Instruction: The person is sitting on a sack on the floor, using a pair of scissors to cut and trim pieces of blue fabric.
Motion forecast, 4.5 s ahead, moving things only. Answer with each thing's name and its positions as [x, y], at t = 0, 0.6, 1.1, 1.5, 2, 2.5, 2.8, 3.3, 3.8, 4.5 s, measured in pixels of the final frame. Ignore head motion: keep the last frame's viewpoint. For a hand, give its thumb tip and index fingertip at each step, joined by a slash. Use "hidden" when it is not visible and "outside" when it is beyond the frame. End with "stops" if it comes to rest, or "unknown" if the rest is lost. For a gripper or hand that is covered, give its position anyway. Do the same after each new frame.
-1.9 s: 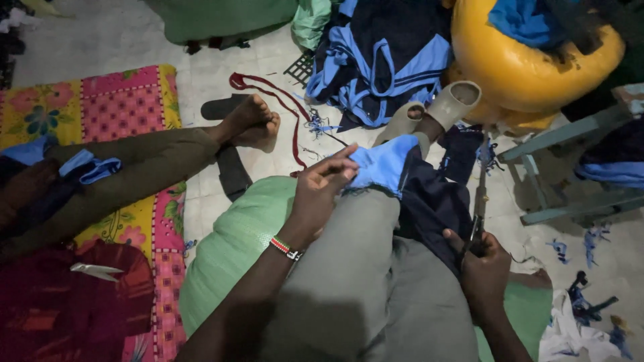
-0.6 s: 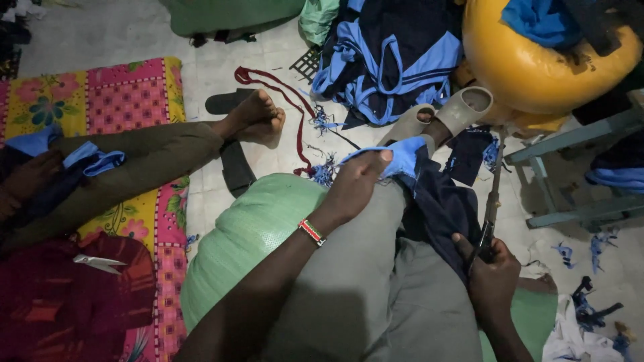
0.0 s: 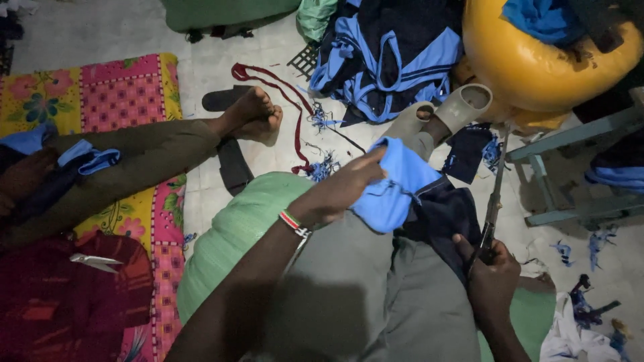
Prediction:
large metal tailor scissors: [493, 208] [491, 206] [491, 206] [472, 209] [451, 206] [460, 219] [449, 211] [463, 211] [473, 213] [442, 211]
light blue and navy garment: [413, 193] [412, 198] [410, 198] [403, 201] [397, 207] stops
left hand: [387, 169]/[385, 147] [386, 200]/[378, 174] [370, 188]/[370, 187] [361, 186]/[362, 191] [376, 182]/[372, 172] [359, 174]/[367, 181] [363, 175]/[368, 185] [365, 189]/[361, 194] [358, 181]/[365, 188] [352, 184]/[361, 186]
right hand: [458, 237]/[481, 266] [458, 237]/[481, 268] [456, 238]/[477, 264] [454, 243]/[477, 262] [463, 258]/[475, 253] [497, 279]/[503, 258] [495, 271]/[496, 257] [500, 265]/[518, 257] [520, 271]/[529, 266] [483, 263]/[496, 243]

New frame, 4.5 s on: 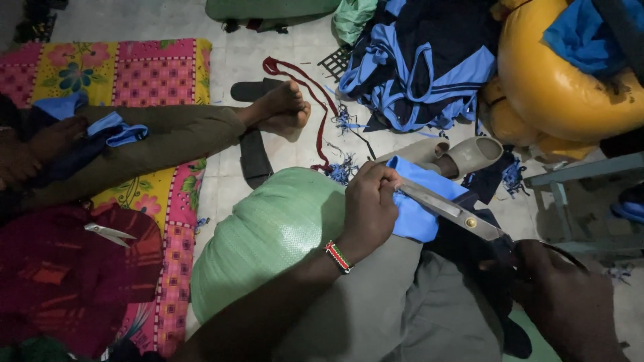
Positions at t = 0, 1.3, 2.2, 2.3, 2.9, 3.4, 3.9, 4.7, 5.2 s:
large metal tailor scissors: [470, 222] [491, 237] [454, 224] [452, 224] [449, 221] [476, 230] [481, 236] stops
left hand: [389, 183]/[398, 186] [392, 189]/[397, 192] [396, 194]/[396, 204] [393, 193]/[395, 201] [386, 192]/[390, 196] [387, 199]/[390, 203] [381, 193]/[385, 196] stops
right hand: [508, 279]/[524, 261] [540, 306]/[549, 297] [491, 286]/[517, 265] [487, 286]/[506, 259] [480, 277]/[491, 244] [520, 296]/[529, 276] [535, 303]/[546, 292] [536, 302]/[548, 288] [525, 307]/[549, 298]

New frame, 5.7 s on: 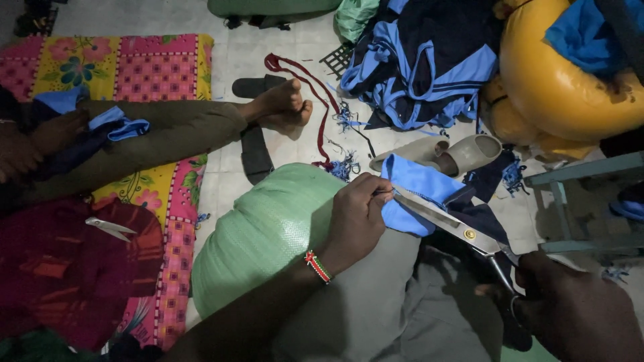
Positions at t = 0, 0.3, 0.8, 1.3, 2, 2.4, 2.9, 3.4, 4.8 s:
large metal tailor scissors: [470, 234] [467, 235] [470, 201] [460, 197] [458, 196] [472, 189] [485, 152] [527, 136] [487, 150]
left hand: [383, 192]/[391, 192] [383, 195]/[392, 194] [342, 156]/[348, 157] [334, 151]/[337, 154] [329, 135]/[329, 133] [400, 193]/[383, 191] [416, 205]/[431, 194] [413, 172]/[438, 154] [378, 145]/[386, 157]
right hand: [519, 306]/[528, 286] [492, 299]/[528, 282] [461, 248]/[490, 256] [452, 234]/[472, 250] [464, 240]/[472, 253] [449, 229]/[462, 239] [428, 206]/[446, 212] [466, 190]/[473, 202] [444, 195]/[451, 203]

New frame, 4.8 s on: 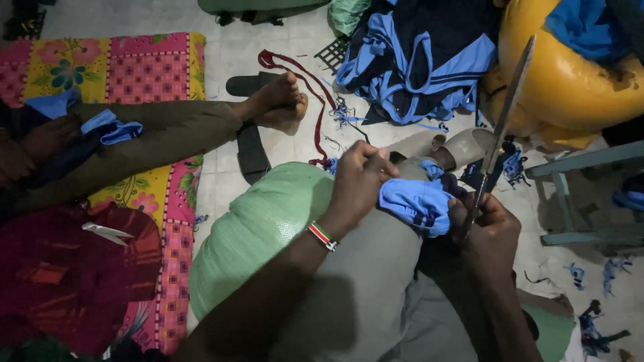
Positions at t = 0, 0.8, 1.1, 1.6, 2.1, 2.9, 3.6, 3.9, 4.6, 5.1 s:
large metal tailor scissors: [494, 151] [461, 157] [455, 157] [445, 156] [483, 208] [492, 232] [496, 235] [494, 235] [492, 177] [512, 144]
light blue and navy garment: [425, 206] [424, 208] [420, 205] [423, 206] [428, 211] [432, 215] [433, 214] [432, 213] [428, 207] [438, 192]
left hand: [379, 148]/[387, 160] [407, 179]/[415, 183] [387, 172]/[395, 177] [404, 187]/[403, 194] [400, 181]/[398, 189] [393, 175]/[398, 185] [407, 190]/[402, 189] [398, 179]/[399, 192] [367, 182]/[359, 154] [449, 226]/[459, 226]
right hand: [450, 198]/[457, 206] [429, 199]/[438, 209] [429, 202]/[439, 212] [433, 215]/[443, 212] [476, 266]/[492, 257] [534, 295]/[553, 293] [519, 301]/[571, 296] [526, 292]/[561, 292] [474, 236]/[489, 235] [451, 186]/[467, 192]

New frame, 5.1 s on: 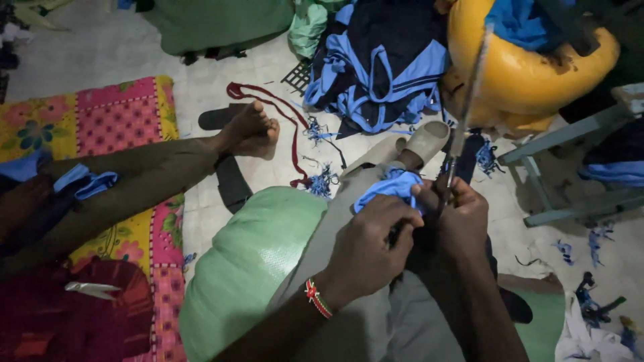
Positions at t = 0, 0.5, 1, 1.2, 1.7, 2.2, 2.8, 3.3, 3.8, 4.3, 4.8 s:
large metal tailor scissors: [458, 139] [477, 134] [477, 147] [477, 144] [463, 151] [425, 170] [474, 227] [472, 226] [481, 237] [481, 242] [476, 239]
light blue and navy garment: [401, 193] [429, 176] [426, 170] [424, 172] [418, 161] [407, 158] [422, 154] [435, 166] stops
left hand: [410, 224]/[418, 223] [429, 159]/[425, 169] [427, 170]/[423, 173] [424, 170]/[419, 161] [415, 161]/[405, 135] [412, 161]/[400, 150] [439, 171]/[433, 147] [451, 190]/[441, 170] [451, 193]/[446, 168] [453, 195]/[444, 170] [448, 203]/[441, 179]
right hand: [412, 186]/[428, 189] [413, 187]/[433, 189] [428, 180]/[438, 193] [424, 183]/[437, 193] [424, 185]/[434, 194] [406, 210]/[418, 220] [465, 276]/[501, 286] [459, 282]/[496, 279] [465, 298]/[507, 292] [462, 305]/[508, 298] [463, 302]/[512, 299]

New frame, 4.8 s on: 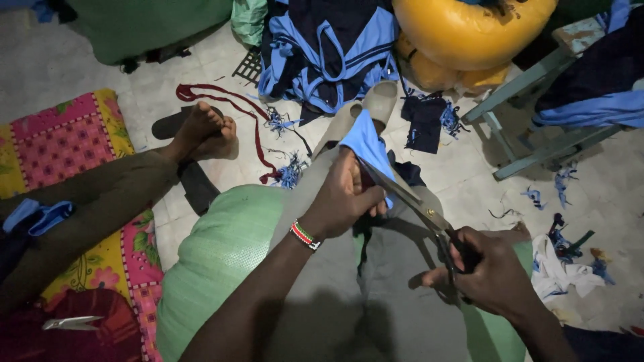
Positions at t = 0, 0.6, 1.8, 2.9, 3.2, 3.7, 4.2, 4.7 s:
large metal tailor scissors: [428, 214] [451, 222] [442, 229] [442, 228] [443, 229] [435, 231] [445, 238] [446, 243]
light blue and navy garment: [372, 153] [396, 146] [390, 155] [403, 153] [400, 151] [403, 155] [407, 156] [408, 161]
left hand: [389, 187]/[379, 163] [410, 187]/[401, 168] [402, 201]/[389, 163] [410, 207]/[400, 171] [403, 202]/[387, 159] [403, 210]/[384, 191] [394, 196]/[393, 170] [409, 210]/[409, 173]
right hand: [422, 279]/[466, 268] [447, 288]/[492, 277] [435, 292]/[484, 283] [441, 286]/[478, 283] [435, 293]/[484, 284] [424, 295]/[473, 287] [437, 297]/[478, 297] [436, 304]/[484, 297]

